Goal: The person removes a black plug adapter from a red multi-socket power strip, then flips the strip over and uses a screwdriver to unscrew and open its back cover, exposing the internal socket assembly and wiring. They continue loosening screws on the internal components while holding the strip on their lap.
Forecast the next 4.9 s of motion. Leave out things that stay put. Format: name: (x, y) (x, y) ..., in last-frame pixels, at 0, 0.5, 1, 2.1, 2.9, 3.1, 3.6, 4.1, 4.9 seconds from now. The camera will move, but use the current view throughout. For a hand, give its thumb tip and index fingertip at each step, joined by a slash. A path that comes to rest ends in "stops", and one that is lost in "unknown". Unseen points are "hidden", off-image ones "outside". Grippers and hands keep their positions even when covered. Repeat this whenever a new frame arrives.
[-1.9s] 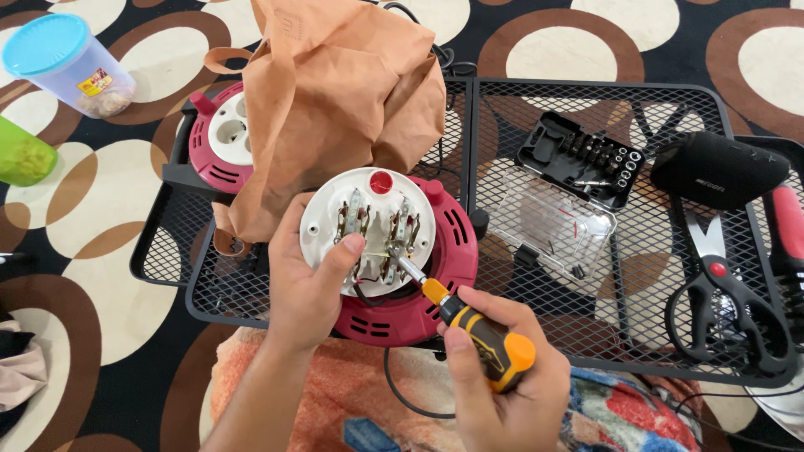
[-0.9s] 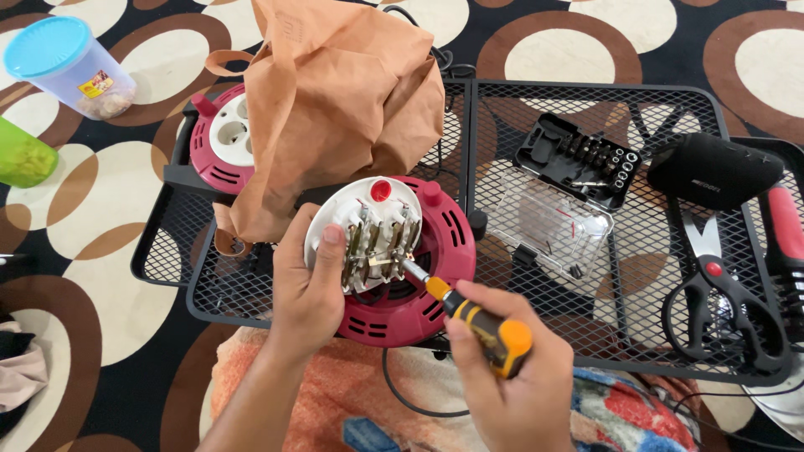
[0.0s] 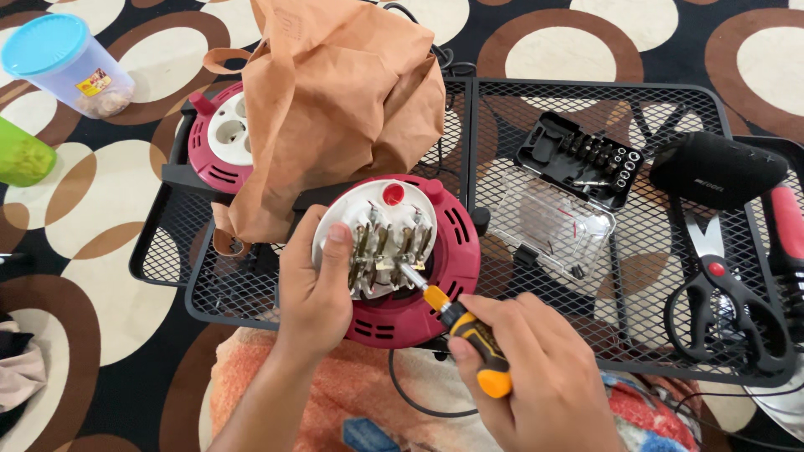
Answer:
black and orange ratchet screwdriver: (460, 321) (470, 324) (470, 324) (480, 309) (471, 308) (478, 304) (478, 304) (472, 312) (473, 297)
right hand: (455, 343)/(471, 302) (467, 339)/(481, 307) (465, 341)/(482, 306) (495, 333)/(466, 291) (468, 330)/(494, 283) (511, 320)/(515, 280) (517, 315)/(505, 285) (470, 336)/(484, 296) (481, 323)/(516, 303)

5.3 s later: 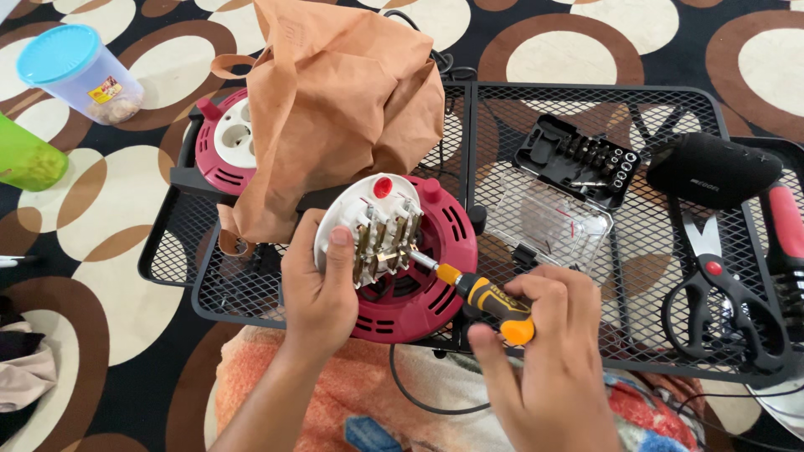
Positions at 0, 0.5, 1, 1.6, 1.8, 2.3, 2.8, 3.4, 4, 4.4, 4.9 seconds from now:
white round socket plate with metal contacts: (372, 231) (374, 231) (374, 233) (376, 232) (373, 231) (382, 237) (385, 239) (381, 236) (374, 235) (358, 264) (338, 283)
black and orange ratchet screwdriver: (476, 290) (482, 288) (482, 299) (477, 323) (493, 332) (473, 340) (483, 330) (473, 329) (475, 316) (473, 358) (443, 367)
left hand: (341, 226)/(357, 232) (347, 225)/(362, 231) (342, 223)/(360, 230) (334, 213)/(360, 215) (324, 210)/(357, 211) (337, 232)/(359, 236) (358, 247)/(369, 238) (352, 244)/(365, 240) (339, 234)/(355, 239) (324, 304)/(329, 286) (314, 310)/(333, 269)
right hand: (480, 324)/(515, 286) (515, 332)/(527, 257) (498, 325)/(535, 259) (473, 333)/(477, 295) (492, 343)/(495, 309) (473, 348)/(472, 318) (475, 338)/(482, 303) (464, 332)/(474, 298) (464, 335)/(452, 294) (471, 372)/(456, 342) (436, 385)/(440, 333)

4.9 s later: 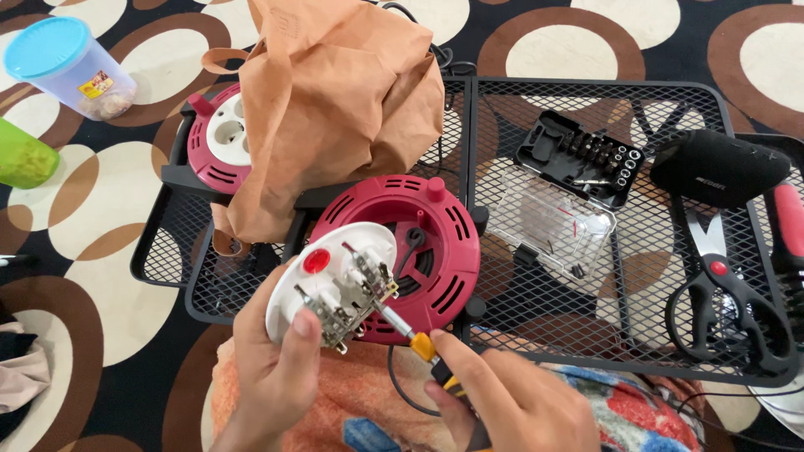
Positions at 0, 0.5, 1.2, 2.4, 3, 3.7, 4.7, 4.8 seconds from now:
white round socket plate with metal contacts: (335, 284) (359, 243) (367, 245) (368, 242) (370, 245) (371, 245) (377, 246) (379, 247)
black and orange ratchet screwdriver: (443, 369) (482, 334) (497, 331) (483, 353) (477, 337) (467, 339) (479, 325) (475, 328)
left hand: (311, 313)/(331, 269) (315, 224)/(342, 214) (326, 225)/(351, 218) (328, 227)/(356, 216) (339, 238)/(358, 227) (344, 250)/(357, 234) (323, 241)/(355, 251) (328, 240)/(359, 249)
right hand: (436, 387)/(440, 335) (472, 346)/(481, 309) (472, 327)/(480, 310) (484, 362)/(478, 336) (465, 350)/(478, 316) (463, 349)/(472, 322) (473, 336)/(475, 313) (473, 339)/(478, 315)

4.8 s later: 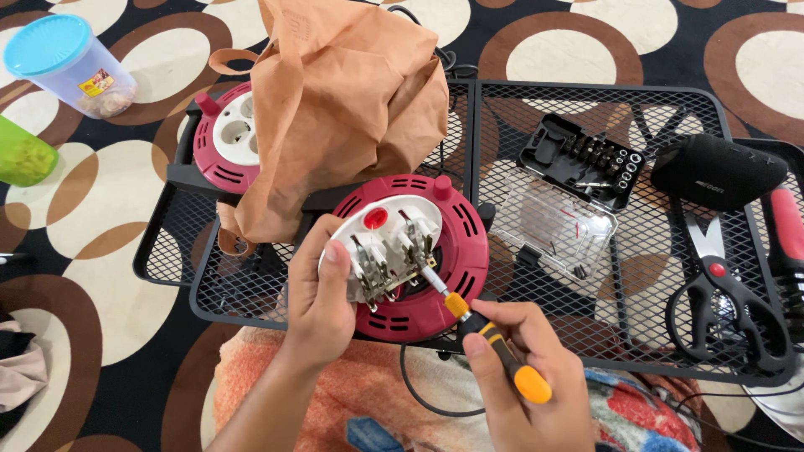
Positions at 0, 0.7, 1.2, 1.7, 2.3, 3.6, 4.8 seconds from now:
black and orange ratchet screwdriver: (477, 328) (477, 336) (470, 338) (473, 339) (471, 339) (489, 329) (488, 378)
right hand: (476, 339)/(480, 315) (472, 348)/(481, 323) (460, 349)/(476, 316) (464, 354)/(481, 321) (459, 351)/(477, 317) (498, 358)/(469, 317) (470, 400)/(488, 363)

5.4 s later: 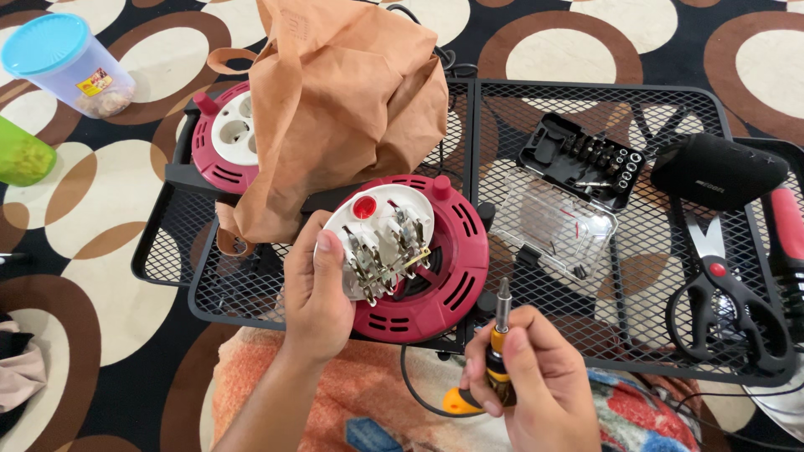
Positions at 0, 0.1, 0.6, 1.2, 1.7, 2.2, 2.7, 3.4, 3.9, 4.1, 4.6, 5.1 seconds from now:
black and orange ratchet screwdriver: (496, 367) (503, 366) (490, 372) (471, 352) (483, 344) (476, 344) (473, 339) (471, 345) (480, 336) (481, 333) (505, 346) (515, 387)
left hand: (326, 231)/(359, 240) (327, 231)/(360, 242) (325, 232)/(358, 240) (323, 231)/(356, 240) (331, 236)/(362, 248) (339, 246)/(373, 245) (335, 244)/(369, 246) (354, 248)/(387, 240) (344, 247)/(378, 243) (347, 249)/(381, 241) (333, 225)/(365, 235) (350, 227)/(309, 194)
right hand: (520, 329)/(490, 338) (529, 325)/(486, 339) (522, 325)/(486, 336) (468, 355)/(466, 316) (474, 359)/(482, 320) (464, 359)/(474, 318) (463, 352)/(466, 314) (458, 355)/(471, 317) (471, 351)/(472, 311) (477, 339)/(465, 307) (496, 363)/(497, 312) (511, 384)/(509, 365)

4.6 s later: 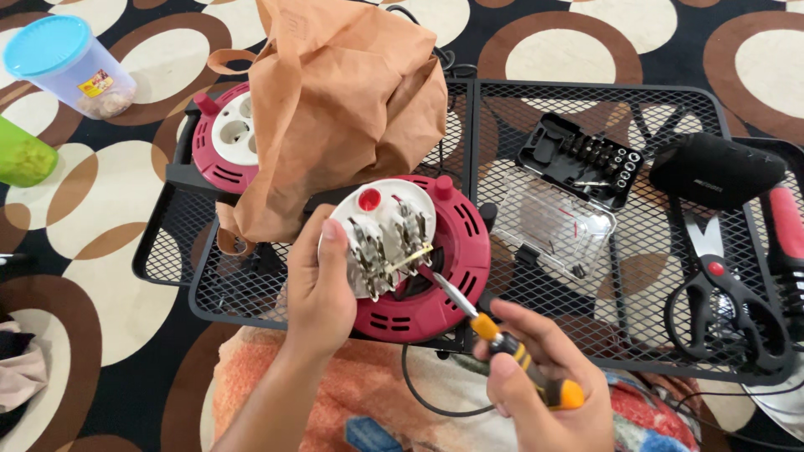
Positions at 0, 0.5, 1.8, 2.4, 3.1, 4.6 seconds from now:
white round socket plate with metal contacts: (381, 237) (373, 233) (366, 230) (366, 230) (366, 230) (397, 231)
black and orange ratchet screwdriver: (505, 345) (515, 387) (469, 410) (468, 409) (491, 389) (501, 359)
left hand: (333, 224)/(365, 235) (350, 227)/(309, 194) (443, 378)/(452, 367) (435, 373)/(451, 372) (334, 303)/(314, 269) (360, 224)/(376, 223)
right hand: (495, 362)/(496, 311) (511, 384)/(509, 364) (457, 419)/(471, 390) (446, 412)/(464, 379) (488, 392)/(486, 377) (501, 368)/(501, 340)

